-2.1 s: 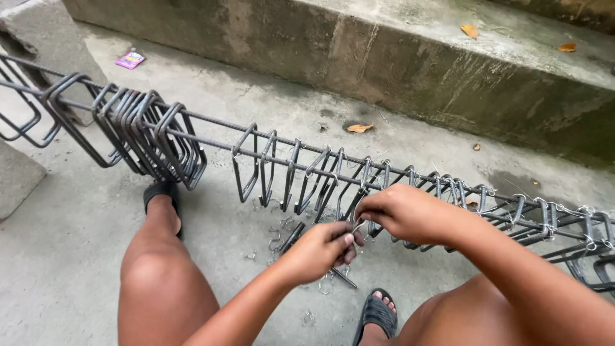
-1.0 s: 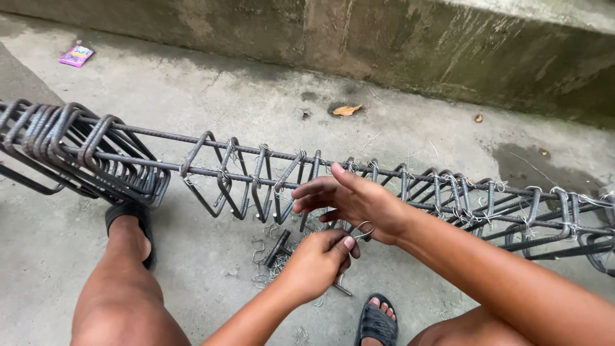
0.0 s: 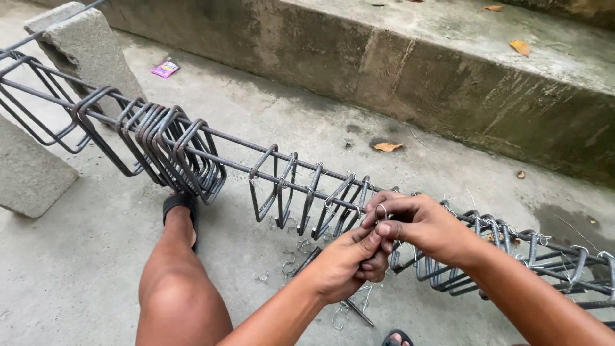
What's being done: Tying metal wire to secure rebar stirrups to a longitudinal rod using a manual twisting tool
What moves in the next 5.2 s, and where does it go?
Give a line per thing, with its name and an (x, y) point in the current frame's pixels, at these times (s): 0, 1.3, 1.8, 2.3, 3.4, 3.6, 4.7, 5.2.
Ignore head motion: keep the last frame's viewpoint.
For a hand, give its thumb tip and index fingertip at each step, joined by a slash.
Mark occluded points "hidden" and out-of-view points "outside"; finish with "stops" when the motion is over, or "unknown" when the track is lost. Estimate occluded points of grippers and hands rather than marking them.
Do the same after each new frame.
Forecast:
looped piece of tie wire: (381, 214) (406, 249) hidden hidden (368, 199) (356, 199) (276, 123) (261, 157)
left hand: (377, 228)/(384, 251) (394, 256)/(396, 280) (393, 259)/(393, 281) (372, 243)/(373, 264) (338, 203)/(346, 197) (327, 195)/(332, 191) (266, 138)/(267, 137) unknown
right hand: (375, 228)/(364, 230) (397, 189)/(346, 200) (349, 236)/(329, 228) (384, 200)/(369, 197) (380, 189)/(373, 186) (364, 194)/(359, 187) (446, 234)/(428, 224) (428, 306)/(414, 295)

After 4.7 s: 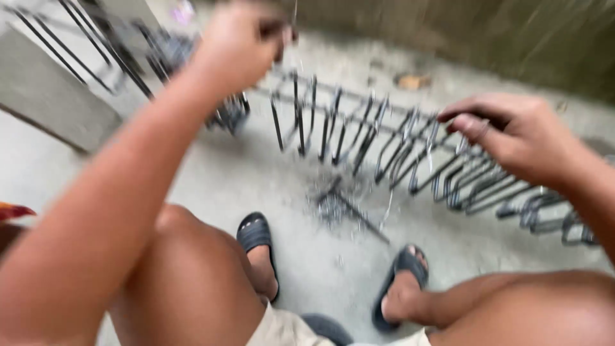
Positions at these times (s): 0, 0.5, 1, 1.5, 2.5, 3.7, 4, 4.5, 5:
T-handled metal twisting tool: (352, 209) (352, 209) (352, 209) (340, 201) (365, 198) (359, 168) (340, 156) (333, 144) (333, 125)
looped piece of tie wire: (294, 17) (280, 63) (270, 96) (261, 87) hidden hidden hidden hidden hidden
right hand: (463, 125)/(446, 119) (441, 212)/(428, 204) (409, 239)/(414, 235) (335, 194)/(339, 201) (361, 205)/(362, 206) (372, 195)/(357, 178) (355, 179)/(337, 166) (351, 162)/(332, 152) (358, 143)/(338, 133)

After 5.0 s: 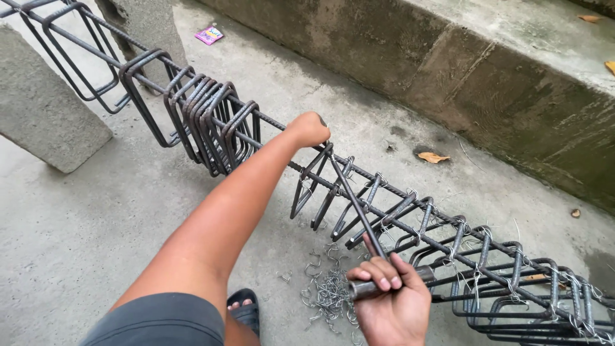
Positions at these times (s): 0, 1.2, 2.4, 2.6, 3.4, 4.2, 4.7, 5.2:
T-handled metal twisting tool: (366, 226) (376, 227) (371, 222) (368, 218) (365, 232) (375, 216) (371, 211) (378, 213)
left hand: (320, 135)/(319, 138) (335, 178)/(335, 143) (333, 137)/(328, 143) (331, 138)/(328, 144) (331, 142)/(326, 144) (332, 141)/(329, 144) (330, 144)/(328, 147) (328, 142)/(329, 141)
right hand: (395, 257)/(371, 237) (408, 262)/(378, 233) (402, 261)/(375, 231) (402, 260)/(370, 229) (388, 273)/(368, 244) (401, 250)/(383, 226) (381, 246)/(381, 220) (387, 242)/(386, 217)

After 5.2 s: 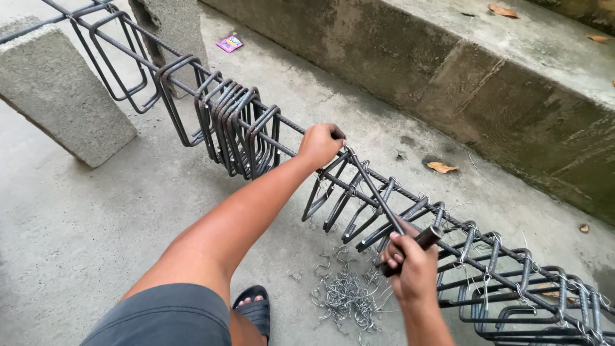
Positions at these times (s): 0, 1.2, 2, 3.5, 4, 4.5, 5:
T-handled metal twisting tool: (386, 210) (424, 149) (412, 149) (403, 142) (402, 121) (393, 106) (341, 107)
left hand: (340, 143)/(341, 142) (346, 147)/(347, 146) (341, 162)/(323, 164) (337, 185)/(333, 172) (331, 194)/(338, 167) (326, 199)/(340, 172) (329, 200)/(339, 172)
right hand: (395, 237)/(393, 215) (469, 139)/(484, 157) (446, 136)/(456, 153) (431, 118)/(442, 121) (432, 77)/(434, 78) (423, 44)/(417, 55) (313, 39)/(300, 30)

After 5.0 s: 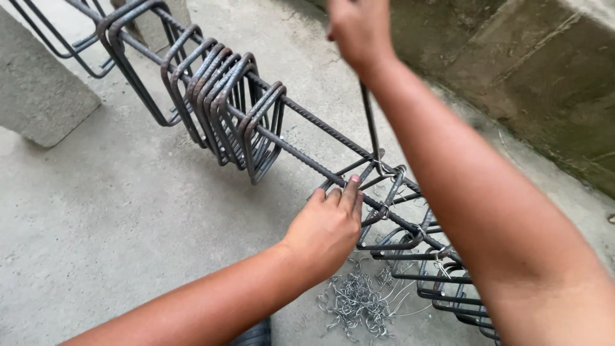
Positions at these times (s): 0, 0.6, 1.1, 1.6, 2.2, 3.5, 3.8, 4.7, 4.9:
T-handled metal twisting tool: (366, 96) (321, 136) (331, 221) (342, 241) (357, 255) (420, 127) (415, 200) (428, 214) (414, 218)
left hand: (342, 227)/(357, 189) (337, 233)/(336, 232) unknown
right hand: outside (230, 106)/(229, 79) (273, 301)/(251, 275) (326, 326)/(289, 308) outside/(320, 314) outside (534, 57)/(440, 55) (409, 286)/(387, 286) (407, 293)/(386, 288)

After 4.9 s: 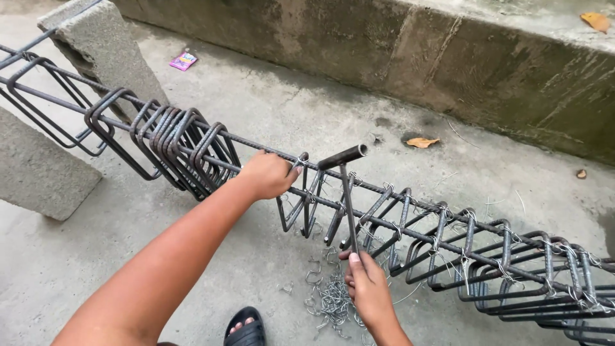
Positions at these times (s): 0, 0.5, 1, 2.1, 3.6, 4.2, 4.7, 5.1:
T-handled metal twisting tool: (347, 197) (343, 189) (335, 186) (331, 192) (342, 177) (468, 109) (512, 219) (500, 205)
left hand: (297, 171)/(275, 187) (296, 168)/(280, 190) (298, 167)/(285, 188) (298, 169)/(286, 188) (298, 172)/(287, 186) (295, 168)/(287, 181) (293, 146)/(282, 157) (307, 185)/(292, 181)
right hand: (354, 259)/(339, 260) (348, 253)/(341, 248) (353, 241)/(353, 221) (350, 245)/(352, 225) (354, 220)/(343, 209) (432, 190)/(417, 184) (556, 249)/(559, 256) (534, 246)/(528, 252)

